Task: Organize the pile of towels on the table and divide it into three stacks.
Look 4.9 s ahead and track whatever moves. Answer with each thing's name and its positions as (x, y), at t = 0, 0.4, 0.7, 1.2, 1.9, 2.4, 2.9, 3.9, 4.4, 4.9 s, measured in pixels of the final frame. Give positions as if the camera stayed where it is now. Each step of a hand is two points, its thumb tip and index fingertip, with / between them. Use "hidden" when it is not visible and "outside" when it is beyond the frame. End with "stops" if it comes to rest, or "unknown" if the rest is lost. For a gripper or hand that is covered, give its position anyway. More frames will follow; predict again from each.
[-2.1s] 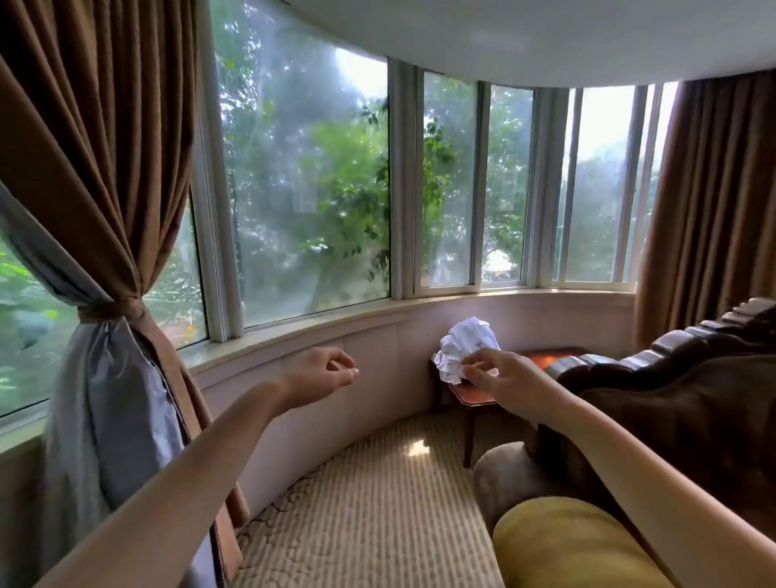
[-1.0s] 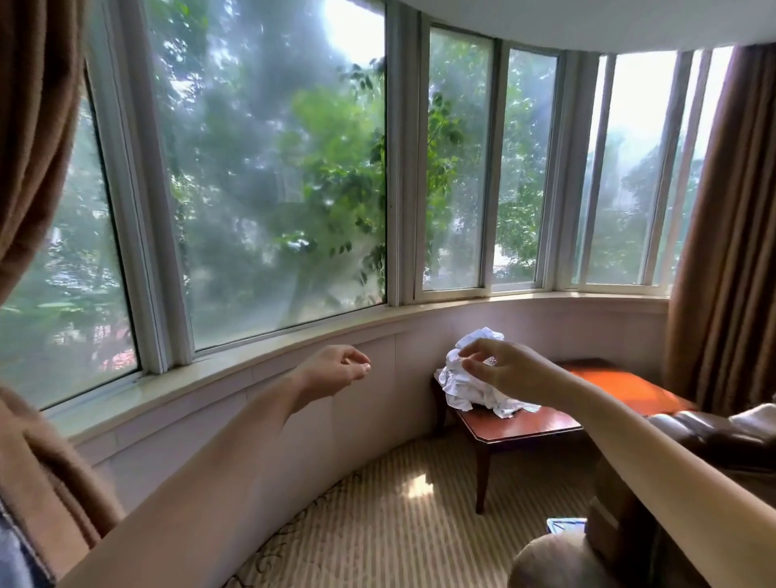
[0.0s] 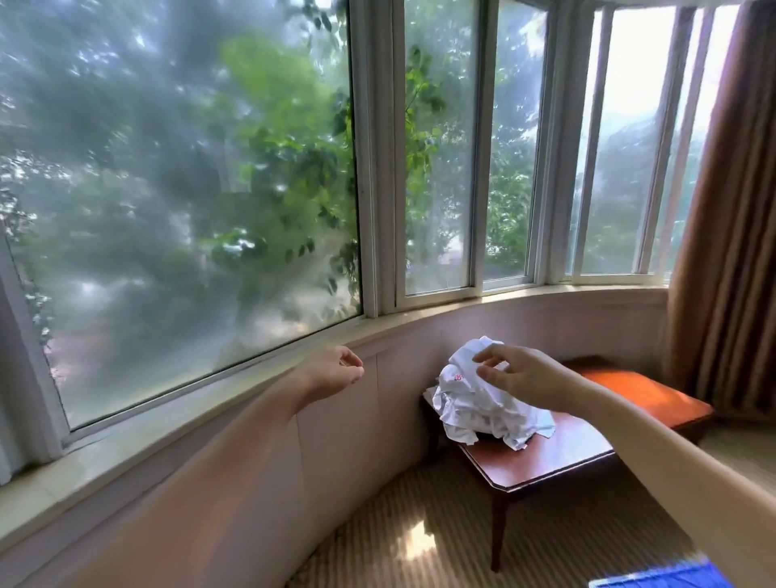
bunch of white towels: (483, 400) (483, 400) (483, 400) (483, 400) (483, 400) (483, 400) (483, 400) (483, 381) (499, 362) (561, 356)
left hand: (359, 370)/(362, 369) (377, 357)/(379, 356) (388, 313)/(389, 313) (418, 295)/(416, 293) (472, 297)/(474, 297) (519, 310)/(521, 309) (509, 316)/(512, 317) (465, 352)/(452, 364) unknown
right hand: (475, 368)/(471, 362) (454, 348)/(451, 346) (453, 302)/(451, 298) (462, 293)/(460, 289) (512, 302)/(514, 301) (563, 319)/(565, 318) (555, 315)/(552, 315) (494, 357)/(500, 357) (514, 345)/(511, 346) (566, 340)/(566, 341)

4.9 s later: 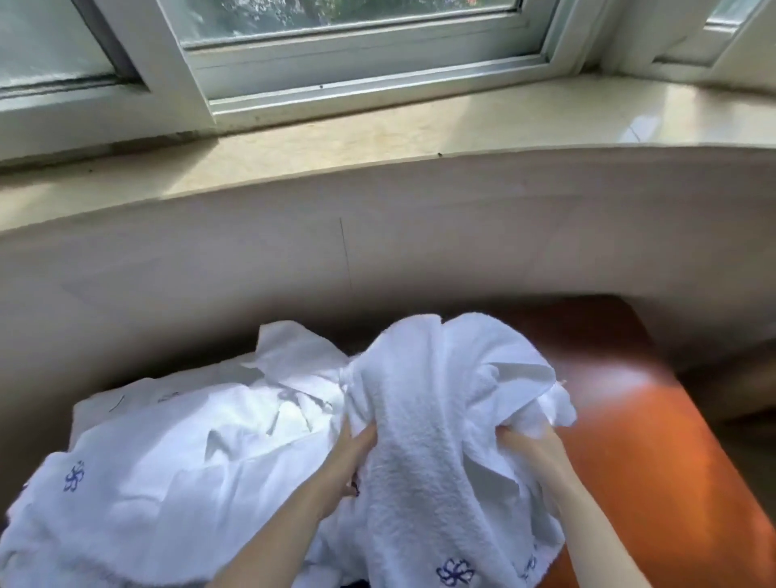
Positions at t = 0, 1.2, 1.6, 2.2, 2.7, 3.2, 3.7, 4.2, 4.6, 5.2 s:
bunch of white towels: (449, 449) (453, 409) stops
bunch of white towels: (158, 485) (164, 487) (191, 487) (492, 418) (484, 445) (496, 423) stops
white towel with red flower: (297, 376) (297, 376) (297, 376) (297, 376) (297, 376) (304, 415) (312, 438) (279, 382) (524, 255) (557, 464)
left hand: (386, 414)/(367, 406) (130, 496)/(100, 453) (153, 513)/(155, 483) (424, 429)/(419, 408) (401, 463)/(385, 448) (293, 408)/(241, 391) (310, 433)/(297, 408) (282, 412)/(296, 394) (499, 257)/(516, 243) (371, 560)/(370, 559)
right hand: (486, 425)/(492, 416) (214, 479)/(270, 452) (241, 487)/(246, 483) (511, 388)/(531, 365) (551, 439)/(589, 388) (320, 405)/(334, 355) (319, 426)/(324, 413) (277, 358)/(306, 357) (612, 147)/(576, 175) (560, 520)/(576, 453)

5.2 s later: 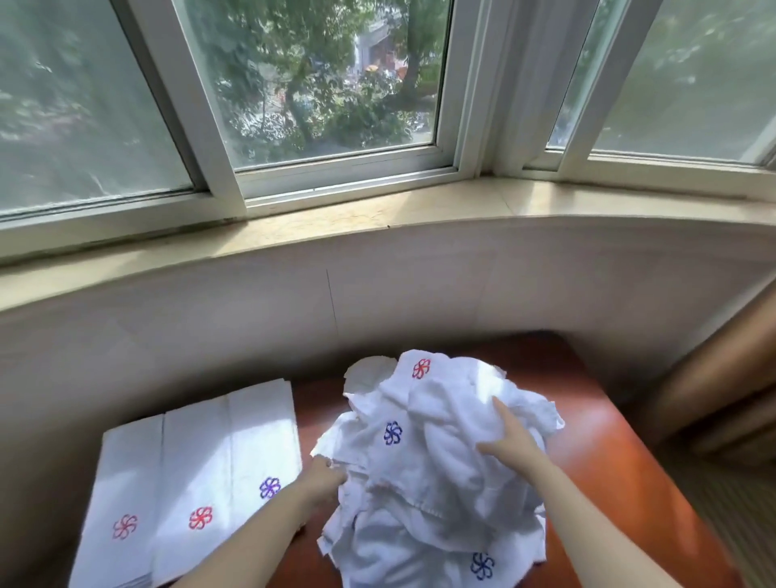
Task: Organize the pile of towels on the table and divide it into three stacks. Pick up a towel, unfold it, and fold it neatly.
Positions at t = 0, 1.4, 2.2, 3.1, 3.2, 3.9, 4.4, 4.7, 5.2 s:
white towel with red flower: (473, 418) (457, 440) (457, 440) (457, 440) (488, 478) (487, 508) (428, 532) (406, 535) (380, 558)
left hand: (344, 476)/(343, 470) (189, 576)/(199, 571) (238, 573)/(239, 531) (320, 574)/(313, 541) (349, 569)/(346, 538) (432, 533)/(406, 496) (342, 586)/(348, 580) (281, 575)/(285, 552) outside/(272, 565)
right hand: (476, 455)/(488, 414) (327, 524)/(340, 491) (271, 544)/(271, 494) (416, 522)/(404, 515) (467, 514)/(463, 497) (524, 555)/(526, 552) (455, 574)/(451, 550) (475, 571)/(482, 537) (446, 563)/(457, 528)

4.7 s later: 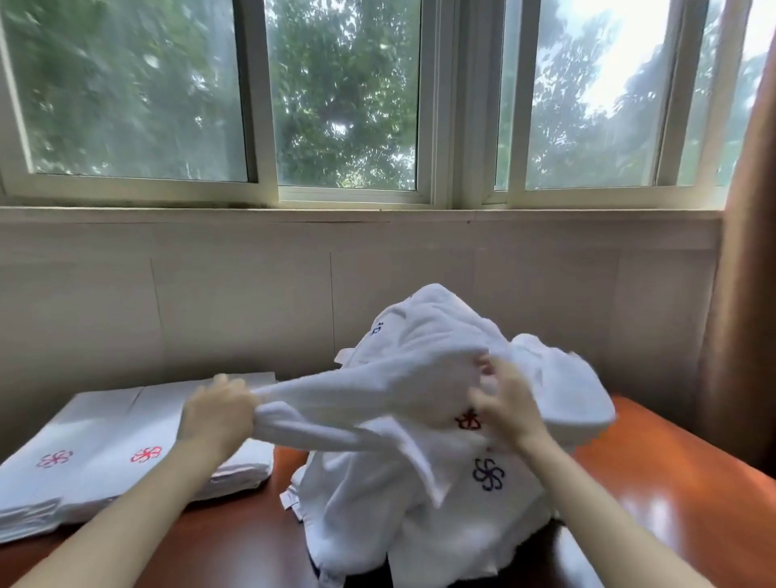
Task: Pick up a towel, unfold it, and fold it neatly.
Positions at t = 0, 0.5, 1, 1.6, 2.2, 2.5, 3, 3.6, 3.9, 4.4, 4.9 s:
white towel with red flower: (388, 394) (357, 458) (346, 485) outside outside outside (228, 534) outside outside (93, 431) outside
left hand: (238, 402)/(247, 396) (218, 481)/(224, 440) (322, 467)/(329, 455) outside outside outside outside/(184, 536) (109, 554)/(104, 552) outside/(73, 565) outside outside
right hand: (466, 392)/(471, 365) (439, 443)/(450, 406) (310, 461)/(325, 478) (294, 536)/(282, 485) (278, 561)/(281, 569) (315, 538)/(327, 527) (360, 489)/(366, 471) outside outside (282, 356)/(303, 359) outside/(303, 565)

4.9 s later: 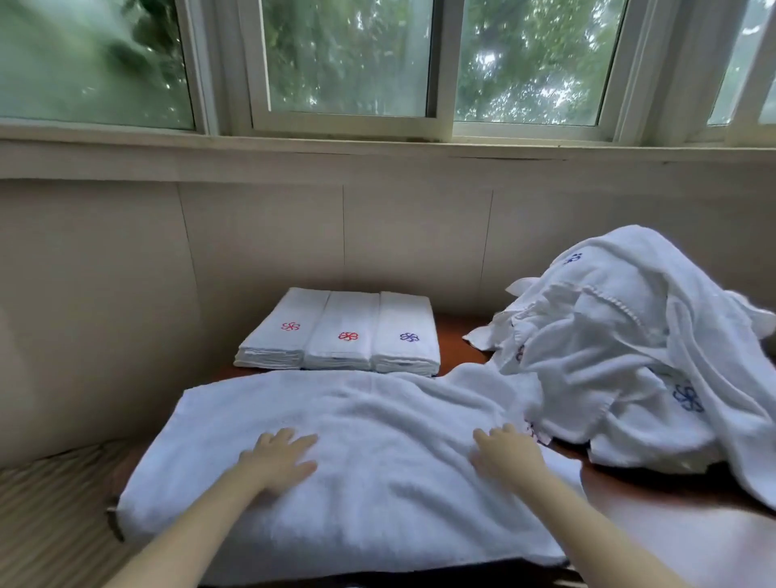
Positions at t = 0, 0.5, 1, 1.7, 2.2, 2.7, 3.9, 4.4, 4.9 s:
white towel with red flower: (358, 467) (387, 482) (384, 503) (378, 494) (388, 464) (373, 470) (367, 478) (367, 481) (375, 489)
left hand: (314, 460)/(314, 434) (422, 430)/(414, 413) (348, 400)/(351, 403) (241, 390)/(243, 393) (211, 379)/(222, 370) (189, 425)/(190, 410) (497, 411)/(491, 410) (523, 473)/(538, 481) (443, 423)/(434, 402)
right hand: (472, 449)/(480, 438) (601, 489)/(611, 486) (446, 418)/(443, 418) (450, 386)/(450, 381) (464, 356)/(458, 361) (454, 454)/(453, 442) (540, 425)/(531, 430) (580, 391)/(567, 395) (594, 403)/(604, 379)

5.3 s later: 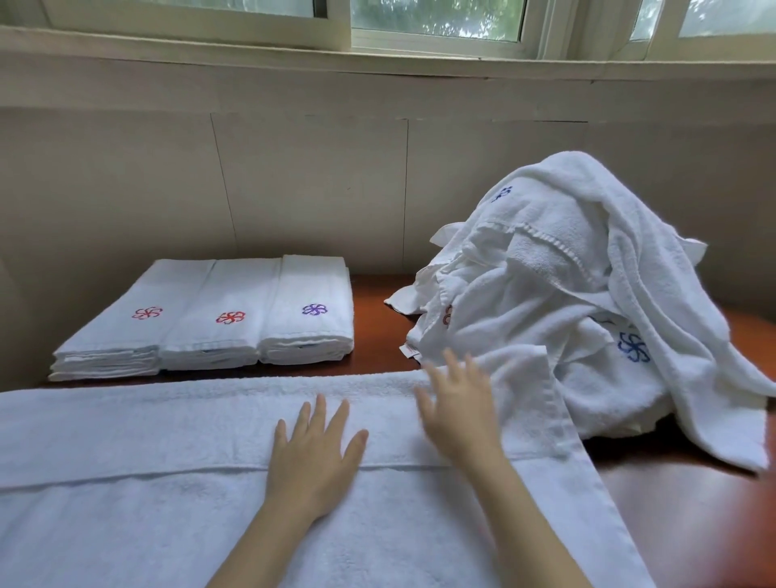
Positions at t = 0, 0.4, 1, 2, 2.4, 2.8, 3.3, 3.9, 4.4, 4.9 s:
white towel with red flower: (303, 479) (303, 479) (303, 479) (303, 479) (327, 464) (320, 437) (307, 440) (318, 436) (320, 459) (341, 463)
left hand: (361, 427)/(344, 392) (196, 421)/(182, 395) outside (219, 530)/(234, 465) outside outside outside (308, 407)/(298, 383) (281, 436)/(287, 412) (285, 404)/(294, 410)
right hand: (423, 385)/(429, 359) (396, 400)/(411, 373) (272, 425)/(269, 397) (436, 475)/(422, 431) outside (353, 418)/(373, 414) (347, 363)/(361, 369) (458, 412)/(455, 406) (575, 451)/(569, 453) (387, 476)/(406, 451)

